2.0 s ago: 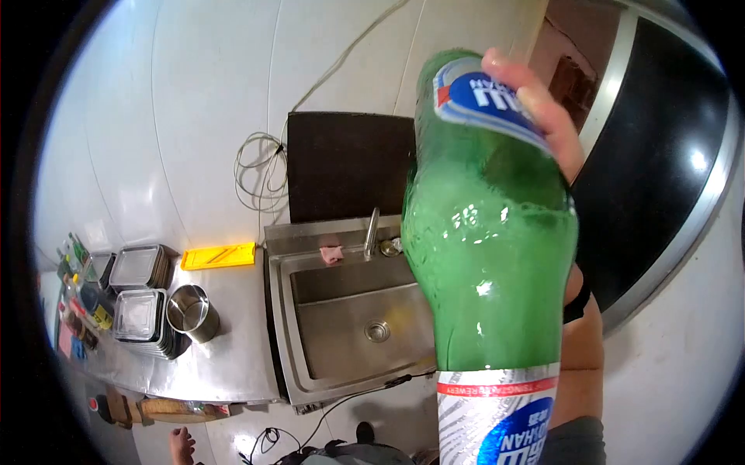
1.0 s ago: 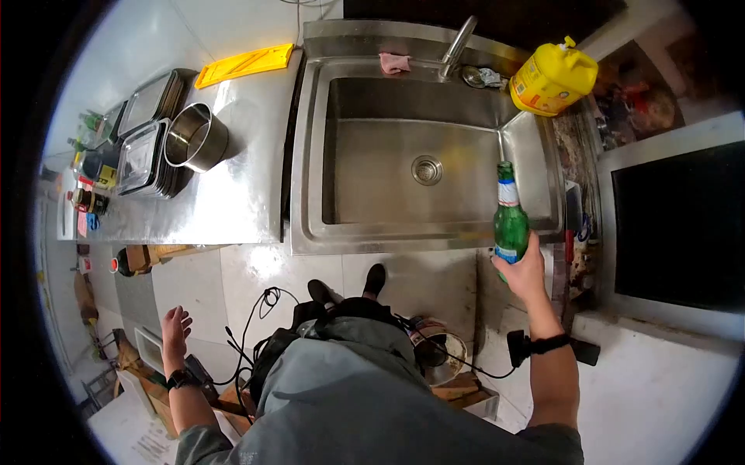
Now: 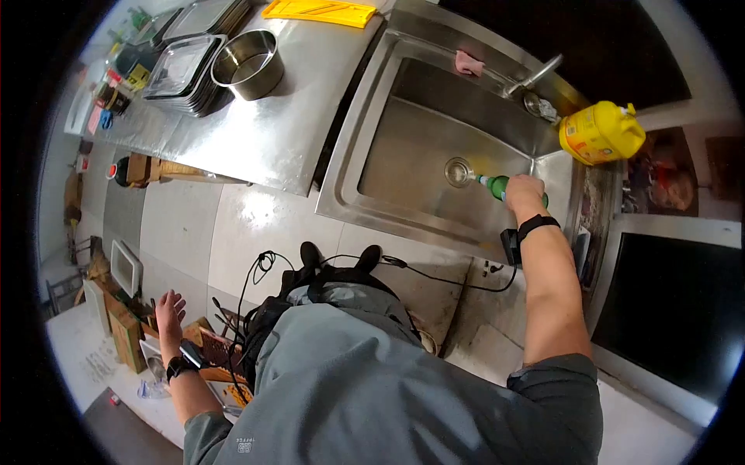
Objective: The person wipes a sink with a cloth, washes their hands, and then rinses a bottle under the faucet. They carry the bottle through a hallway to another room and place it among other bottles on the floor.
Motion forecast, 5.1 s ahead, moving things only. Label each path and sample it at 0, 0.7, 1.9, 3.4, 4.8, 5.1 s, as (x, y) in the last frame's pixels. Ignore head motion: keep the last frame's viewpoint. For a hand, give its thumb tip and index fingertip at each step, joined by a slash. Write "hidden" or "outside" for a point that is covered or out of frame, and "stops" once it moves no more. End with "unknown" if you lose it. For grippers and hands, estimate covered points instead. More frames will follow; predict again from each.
green Laoshan beer bottle with blue label: (503, 187) (496, 171) (333, 184) hidden hidden hidden
left hand: (169, 287)/(174, 288) (169, 300)/(174, 299) (120, 296)/(125, 295) unknown
right hand: (514, 199)/(517, 188) (501, 166)/(506, 163) (307, 167)/(342, 169) (56, 186)/(55, 174) unknown

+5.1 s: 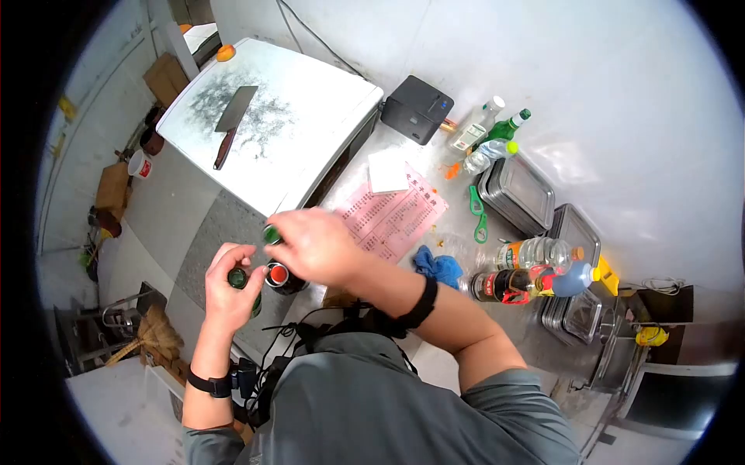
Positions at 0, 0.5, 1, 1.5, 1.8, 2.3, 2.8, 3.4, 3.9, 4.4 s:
green Laoshan beer bottle with blue label: (248, 293) (222, 327) (226, 326) (206, 345) (197, 351) (167, 338) (114, 343) (71, 284) (59, 212) hidden
green beer bottle with red, white and blue label: (274, 237) (206, 288) (232, 291) (198, 311) (185, 318) (163, 308) (123, 316) (80, 274) (68, 197) (97, 86)
green beer bottle with white neck label: (505, 128) (505, 128) (505, 128) (499, 133) (501, 130) (545, 112) (314, 159) (123, 174) (111, 128) (145, 72)
left hand: (259, 270)/(249, 253) (210, 291)/(189, 265) (203, 287)/(194, 275) (162, 312)/(156, 308) (147, 319)/(143, 315) (125, 310)/(124, 310) (99, 318)/(97, 315) (61, 268)/(62, 268) (56, 188)/(56, 191) (90, 86)/(91, 85)
right hand: (274, 243)/(277, 219) (206, 295)/(199, 276) (458, 116)/(465, 106) (514, 111)/(521, 107) (520, 106)/(529, 110) (581, 83)/(590, 91) (330, 84)/(361, 95) (115, 149)/(122, 146) (107, 110)/(114, 105) (146, 53)/(150, 50)

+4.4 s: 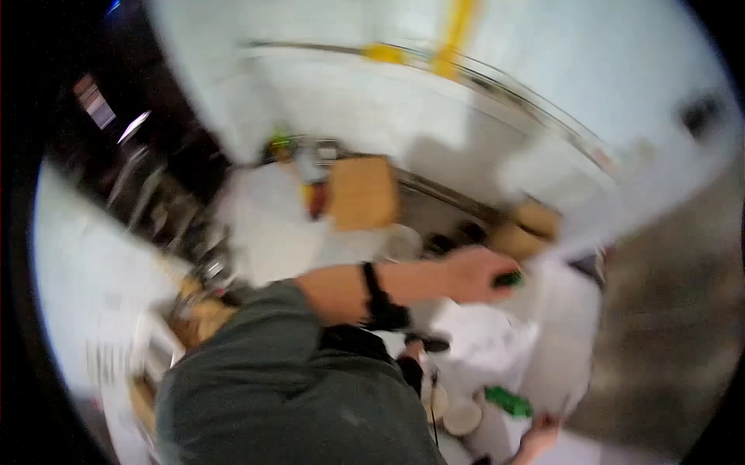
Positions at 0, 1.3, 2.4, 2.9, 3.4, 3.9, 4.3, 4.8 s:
green Laoshan beer bottle with blue label: hidden (676, 291) outside hidden hidden hidden hidden hidden
green beer bottle with red, white and blue label: (508, 280) (679, 303) outside hidden hidden hidden hidden hidden
green beer bottle with white neck label: (511, 403) (630, 445) outside outside outside hidden hidden hidden
left hand: (508, 292)/(514, 275) (686, 302)/(687, 299) unknown
right hand: (544, 414)/(547, 415) (641, 454)/(635, 460) outside outside outside unknown

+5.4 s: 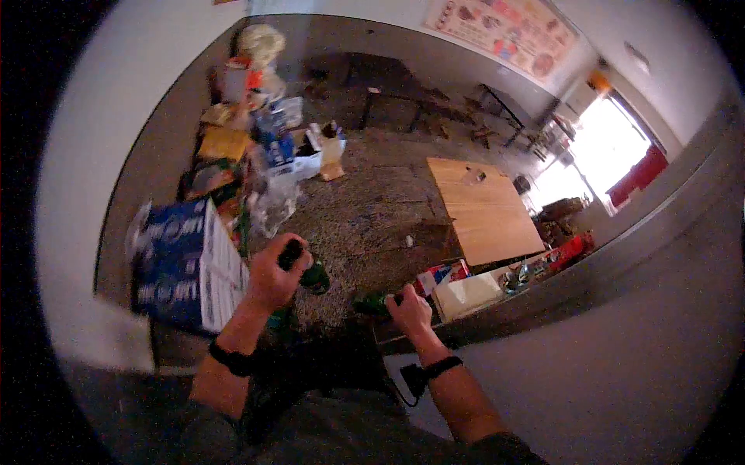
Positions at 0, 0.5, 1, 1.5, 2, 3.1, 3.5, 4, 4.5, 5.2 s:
green Laoshan beer bottle with blue label: (281, 312) (317, 120) (354, 74) (413, 65) (458, 75) (549, 135) (559, 152) (559, 173) (557, 197) hidden
green beer bottle with red, white and blue label: (310, 272) (333, 108) (366, 73) (422, 66) (465, 78) (554, 141) (565, 159) (567, 182) (557, 198) (532, 217)
green beer bottle with white neck label: (375, 305) (417, 182) (428, 139) (455, 115) (487, 115) (534, 157) (535, 163) (534, 182) (530, 205) (515, 223)
left hand: (304, 252)/(301, 239) (325, 92)/(322, 90) (366, 62)/(364, 61) (422, 57)/(421, 57) (467, 73)/(467, 72) (556, 139)/(558, 140) (566, 160)/(568, 162) (567, 182)/(569, 186) (557, 196)/(558, 201) (532, 214)/(532, 220)
right hand: (390, 295)/(405, 291) (413, 181)/(423, 185) (439, 143)/(446, 149) (461, 120)/(464, 126) (492, 119)/(494, 124) (534, 156)/(533, 158) (537, 162)/(535, 164) (537, 181)/(530, 180) (533, 202)/(528, 203) (517, 225)/(514, 229)

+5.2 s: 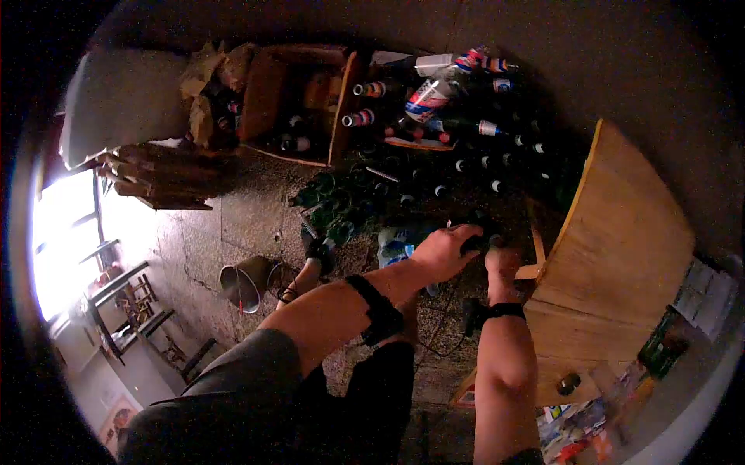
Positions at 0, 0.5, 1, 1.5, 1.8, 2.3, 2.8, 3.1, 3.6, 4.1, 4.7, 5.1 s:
green beer bottle with red, white and blue label: (475, 239) (473, 223) (473, 206) (473, 195) (471, 198) (474, 187) (479, 187) (468, 191) (263, 170) (204, 133) (231, 113) (230, 115)
green beer bottle with white neck label: (496, 238) (495, 225) (493, 208) (493, 208) (490, 209) hidden hidden hidden hidden hidden hidden hidden
left hand: (475, 252)/(478, 229) (474, 229)/(475, 212) (470, 214)/(473, 196) (473, 200)/(472, 186) (470, 205)/(472, 189) (464, 215)/(464, 191) (455, 224)/(450, 212) (419, 229)/(418, 216) (263, 232)/(264, 231) (209, 269)/(211, 268) (198, 297)/(199, 295) (193, 313)/(194, 312)
right hand: (493, 233)/(509, 224) (495, 213)/(507, 207) (487, 208)/(498, 205) (482, 201)/(487, 197) (478, 203)/(488, 196) (466, 185)/(477, 178) (480, 185)/(492, 186) (486, 194)/(500, 193) (304, 170)/(321, 146) (197, 113)/(211, 100) (230, 86)/(230, 64) (240, 171)/(243, 177)

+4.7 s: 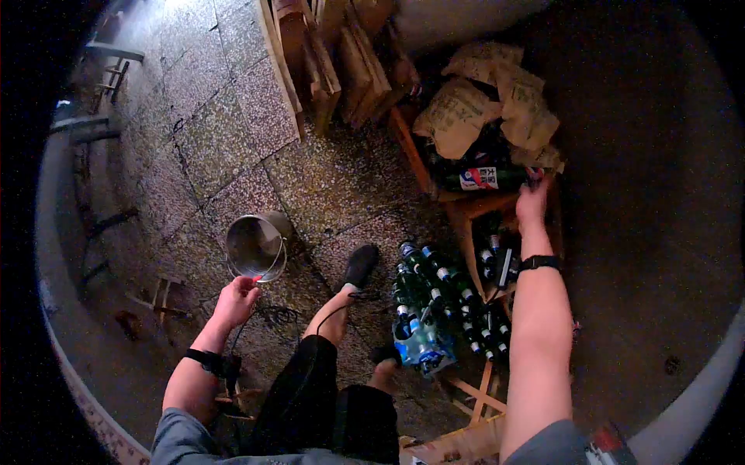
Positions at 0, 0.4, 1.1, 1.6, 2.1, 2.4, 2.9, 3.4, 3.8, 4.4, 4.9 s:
left hand: (257, 289)/(252, 277) (235, 302)/(228, 293) (181, 403)/(171, 376) outside (234, 444)/(229, 423) outside outside outside outside outside outside
right hand: (527, 181)/(548, 169) (478, 281)/(472, 285) (397, 427)/(388, 430) (354, 438)/(345, 439) (346, 441)/(338, 441) (352, 451)/(344, 450) outside outside outside outside outside

